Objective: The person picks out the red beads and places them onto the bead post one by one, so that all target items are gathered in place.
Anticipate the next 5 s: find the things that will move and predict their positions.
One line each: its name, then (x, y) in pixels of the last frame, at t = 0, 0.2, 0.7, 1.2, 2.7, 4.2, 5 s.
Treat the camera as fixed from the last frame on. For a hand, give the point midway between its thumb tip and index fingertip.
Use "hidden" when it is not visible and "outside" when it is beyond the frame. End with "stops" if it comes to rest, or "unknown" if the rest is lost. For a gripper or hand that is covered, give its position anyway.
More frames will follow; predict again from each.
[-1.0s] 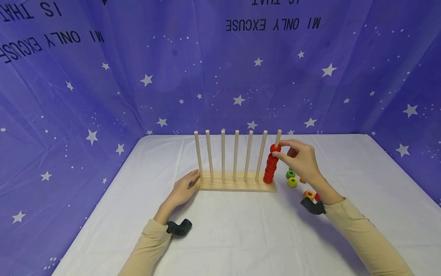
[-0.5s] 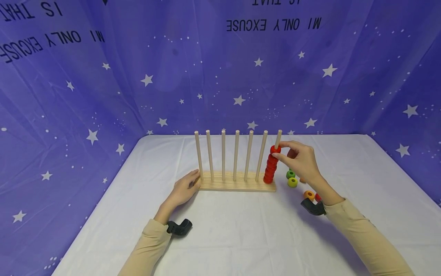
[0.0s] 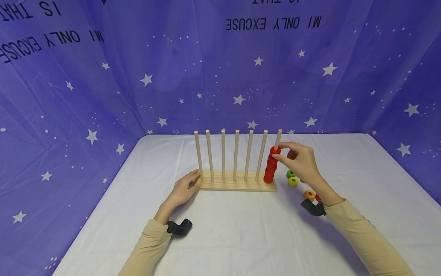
right hand: (275, 152) (275, 152) (276, 153) (278, 156) (298, 165) (319, 182) (321, 196)

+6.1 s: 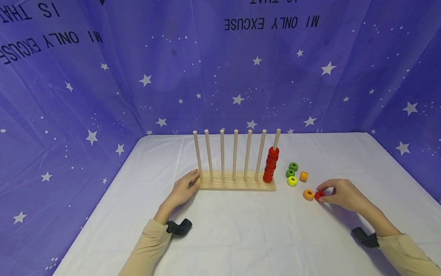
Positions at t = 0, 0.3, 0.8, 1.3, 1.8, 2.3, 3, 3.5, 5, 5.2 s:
red wooden bead: (320, 195) (320, 196) (320, 196) (321, 191) (319, 181) (314, 175) (309, 165) (307, 160) (297, 136) (294, 134)
right hand: (318, 197) (319, 198) (319, 199) (320, 193) (318, 184) (314, 177) (310, 167) (307, 161) (297, 138) (294, 135)

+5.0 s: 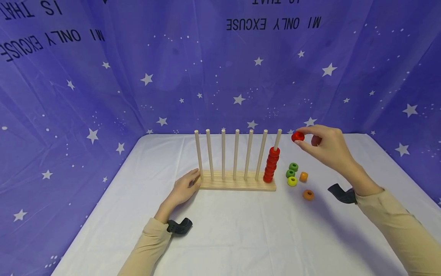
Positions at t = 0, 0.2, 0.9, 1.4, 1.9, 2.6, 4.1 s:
red wooden bead: (298, 136) (295, 134) (287, 129) (282, 128) (280, 130) (278, 134) hidden
right hand: (299, 138) (295, 135) (287, 130) (280, 129) (278, 131) (277, 135) unknown

